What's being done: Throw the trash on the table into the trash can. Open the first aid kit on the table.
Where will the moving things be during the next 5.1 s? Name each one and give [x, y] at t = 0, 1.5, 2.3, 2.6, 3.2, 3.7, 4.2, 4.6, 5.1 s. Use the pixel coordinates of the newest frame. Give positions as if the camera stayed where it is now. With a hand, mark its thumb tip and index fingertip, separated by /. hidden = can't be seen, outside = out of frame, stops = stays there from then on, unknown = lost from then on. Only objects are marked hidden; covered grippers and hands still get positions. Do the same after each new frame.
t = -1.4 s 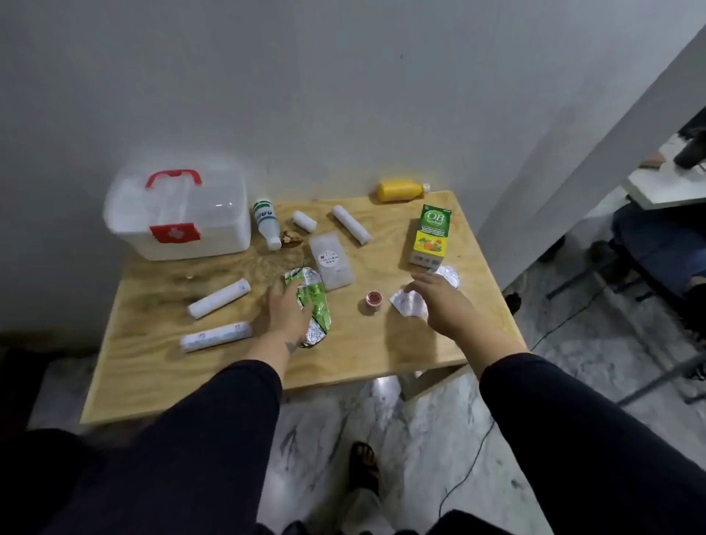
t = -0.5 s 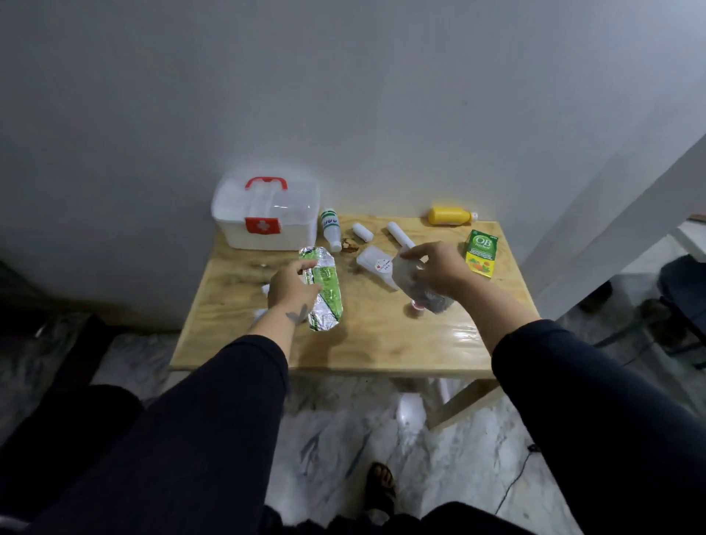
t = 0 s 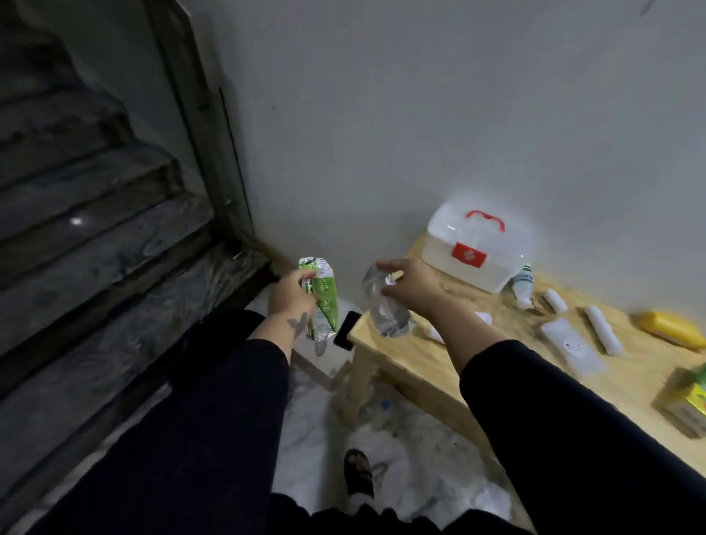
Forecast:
green foil wrapper: [321, 298] [211, 348] hidden hidden hidden hidden hidden hidden hidden
left hand: [317, 297]/[317, 273] [210, 324]/[211, 316] [383, 231]/[400, 222] [442, 234]/[461, 223] [450, 247]/[477, 219] [454, 249]/[481, 223] [478, 215]/[496, 192] [496, 174]/[510, 156] [499, 175]/[516, 147]
right hand: [386, 289]/[377, 264] [233, 319]/[230, 311] [414, 245]/[416, 230] [479, 252]/[481, 234] [471, 269]/[484, 234] [478, 260]/[475, 248] [508, 235]/[543, 211] [496, 252]/[536, 244] [497, 261]/[528, 251]

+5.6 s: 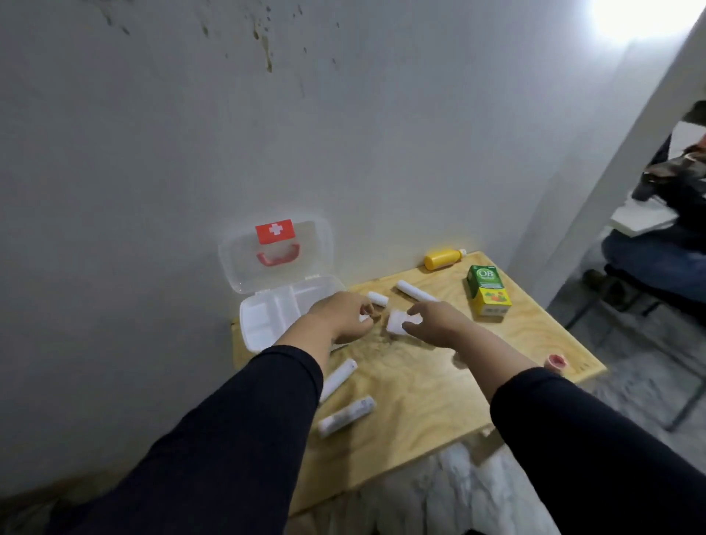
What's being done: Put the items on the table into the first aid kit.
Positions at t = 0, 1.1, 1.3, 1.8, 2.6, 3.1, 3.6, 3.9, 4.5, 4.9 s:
green and yellow medicine box: [488, 291] [485, 274] [475, 251] [370, 263] [307, 313] stops
translucent plastic case: [402, 323] [402, 323] [402, 323] [402, 323] [402, 323] [404, 323] [406, 323] [406, 322] [333, 289] [306, 302]
left hand: [371, 318]/[370, 316] [450, 310]/[442, 309] [434, 293]/[429, 295] [342, 313]/[323, 297] [304, 327]/[276, 307] stops
right hand: [404, 322]/[409, 310] [489, 292]/[497, 282] [492, 262]/[491, 249] [389, 264]/[379, 245] [315, 316]/[301, 303] [330, 294]/[316, 286] [418, 334]/[412, 321] [423, 329]/[413, 318] [349, 289]/[336, 271] [320, 303]/[309, 289]

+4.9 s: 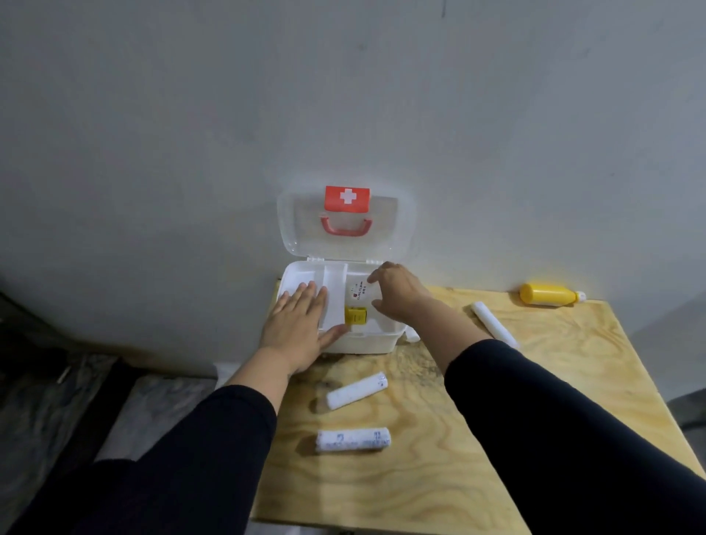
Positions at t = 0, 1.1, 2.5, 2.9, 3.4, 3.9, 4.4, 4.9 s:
white bottle with green label: [411, 334] [412, 309] [384, 296] [385, 293] [384, 283] stops
yellow bottle with white cap: [549, 295] [549, 295] [549, 295] [549, 295] [549, 295] [551, 294] [559, 293] [519, 283]
left hand: [345, 323]/[324, 282] [344, 324]/[324, 283] [345, 324]/[324, 283] [353, 310]/[329, 272] [502, 297]/[485, 287] [539, 309]/[521, 304] [538, 309]/[518, 302] [472, 314]/[460, 294]
right hand: [374, 298]/[369, 277] [407, 325]/[416, 314] [391, 276]/[385, 263] [400, 278]/[391, 267] [555, 305]/[540, 293] [592, 306]/[573, 293] [586, 296]/[569, 289] [529, 254]/[523, 246]

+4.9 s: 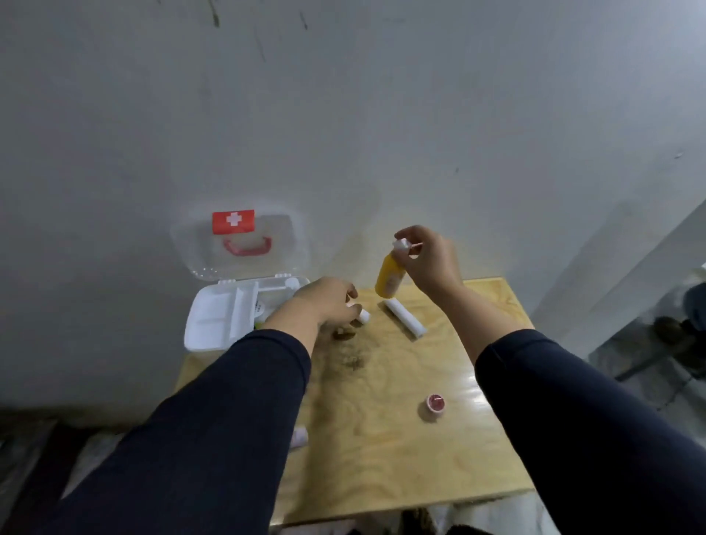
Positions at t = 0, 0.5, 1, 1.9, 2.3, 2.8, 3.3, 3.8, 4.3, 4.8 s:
yellow bottle with white cap: [392, 271] [293, 303] [292, 321] stops
white wrapped bandage roll: [275, 398] [275, 398] [275, 398] [275, 398] [262, 416] [269, 308] [262, 300] [264, 321] stops
bandage roll with blue print: [299, 437] [299, 437] [299, 437] [299, 437] [274, 424] [277, 318] [267, 309] [279, 324] stops
long white gauze roll: [405, 317] [405, 317] [405, 317] [405, 317] [405, 317] [405, 317] [405, 317] [405, 317] [405, 317] [385, 302]
left hand: [361, 306]/[356, 291] [283, 332]/[258, 296] [281, 333]/[257, 302] [233, 345]/[219, 315] [235, 350]/[215, 319] [235, 350]/[221, 326] [238, 349]/[219, 323] [252, 310]/[246, 287] [344, 307]/[346, 293] [359, 326]/[348, 305]
right hand: [398, 246]/[394, 239] [294, 282]/[294, 269] [293, 310]/[288, 295] [266, 441]/[266, 405] [263, 438]/[250, 407] [247, 327]/[258, 289] [249, 318]/[260, 290] [274, 301]/[271, 286] [391, 299]/[390, 293] [384, 310]/[380, 307]

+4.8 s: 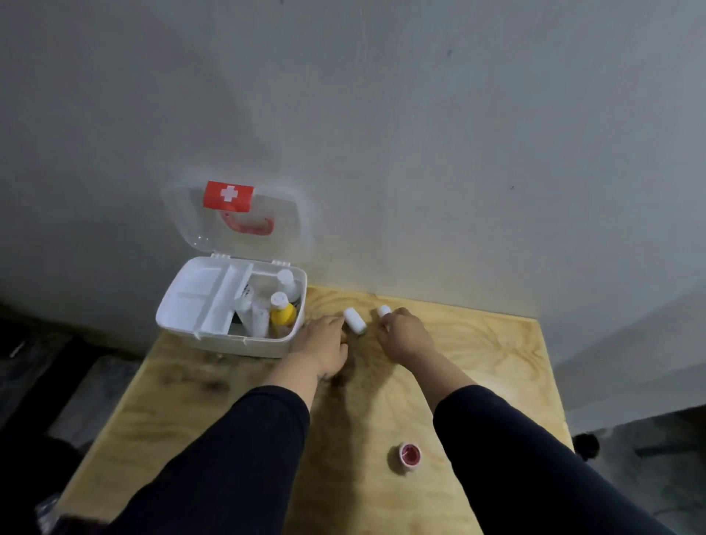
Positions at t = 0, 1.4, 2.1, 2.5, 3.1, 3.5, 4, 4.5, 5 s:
long white gauze roll: [387, 317] [243, 240] [223, 287] [226, 294] stops
short white gauze roll: [354, 320] [229, 262] [185, 313] stops
small red tape roll: outside outside outside outside [492, 519] [467, 495] [437, 464] [326, 384] [203, 294]
left hand: [348, 341]/[344, 312] [215, 287]/[205, 245] [200, 329]/[184, 263] [216, 295]/[218, 258] [408, 427]/[412, 397] [460, 483]/[457, 452] [399, 444]/[395, 413] [329, 411]/[331, 390] [193, 320]/[188, 285]
right hand: [382, 327]/[381, 321] [226, 264]/[242, 255] [211, 280]/[212, 266] [235, 279]/[242, 266] [486, 468]/[498, 450] outside/[538, 520] [430, 460]/[429, 436] [393, 421]/[375, 405] [228, 293]/[226, 278]

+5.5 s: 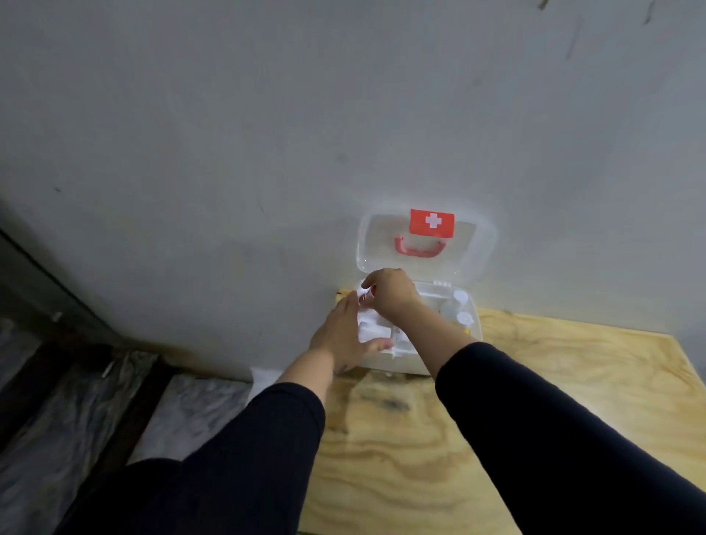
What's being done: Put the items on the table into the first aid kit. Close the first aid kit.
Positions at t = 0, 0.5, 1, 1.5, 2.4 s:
left hand: [394, 340]/[362, 288] [394, 338]/[361, 286] [374, 238]/[350, 208] [391, 273]/[373, 228] [391, 326]/[398, 284]
right hand: [364, 299]/[365, 285] [388, 293]/[375, 274] [465, 254]/[498, 229] [440, 272]/[468, 245] [429, 336]/[433, 294]

